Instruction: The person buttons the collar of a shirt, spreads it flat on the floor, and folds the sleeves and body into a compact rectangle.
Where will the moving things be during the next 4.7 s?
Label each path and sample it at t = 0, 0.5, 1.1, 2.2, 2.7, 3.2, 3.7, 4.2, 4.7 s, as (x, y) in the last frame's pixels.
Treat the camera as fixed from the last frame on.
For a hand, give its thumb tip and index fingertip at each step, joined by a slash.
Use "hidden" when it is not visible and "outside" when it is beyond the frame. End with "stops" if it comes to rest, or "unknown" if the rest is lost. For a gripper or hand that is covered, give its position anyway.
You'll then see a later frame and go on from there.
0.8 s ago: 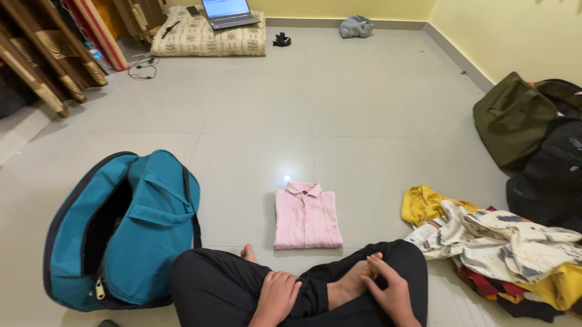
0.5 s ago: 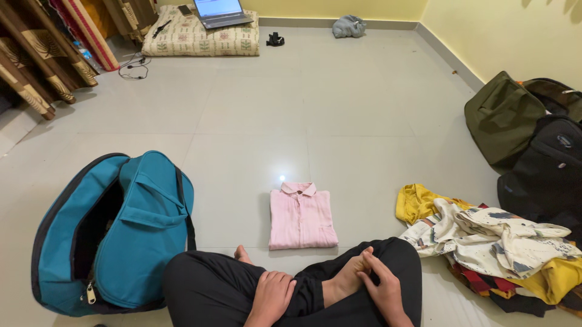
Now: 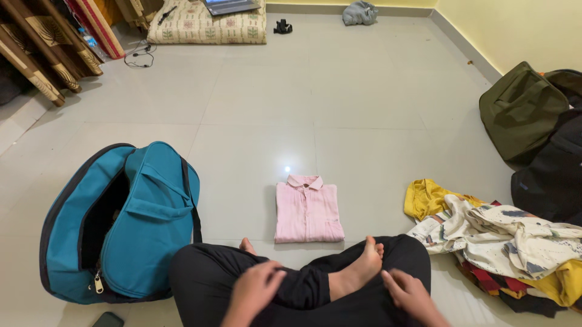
pink folded shirt: (308, 212) (308, 212) (308, 212) (305, 219) (301, 218) stops
left hand: (279, 272)/(275, 269) (244, 275)/(228, 317) (238, 271)/(226, 305) (291, 228)/(277, 226) (286, 226)/(277, 219) (294, 226)/(272, 212) (294, 226)/(265, 217) (297, 222)/(284, 202) (294, 223)/(281, 207)
right hand: (387, 275)/(390, 283) (373, 287)/(401, 316) (375, 279)/(399, 313) (318, 225)/(336, 217) (317, 221)/(328, 211) (315, 223)/(310, 216) (313, 227)/(303, 219) (303, 218)/(308, 200) (309, 224)/(318, 208)

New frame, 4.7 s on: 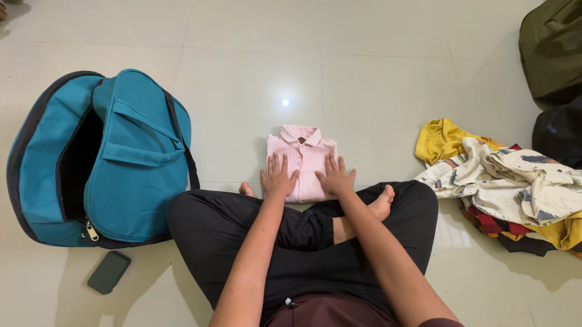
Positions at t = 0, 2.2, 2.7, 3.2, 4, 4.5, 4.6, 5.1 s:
pink folded shirt: (304, 166) (304, 166) (308, 170) (324, 160) (325, 158) (314, 172) (313, 174) (326, 170)
left hand: (299, 172)/(285, 154) (287, 178)/(271, 162) (292, 178)/(272, 165) (304, 176)/(287, 156) (307, 171)/(300, 154) (303, 174)/(291, 170) (304, 175)/(295, 170) (318, 174)/(310, 151)

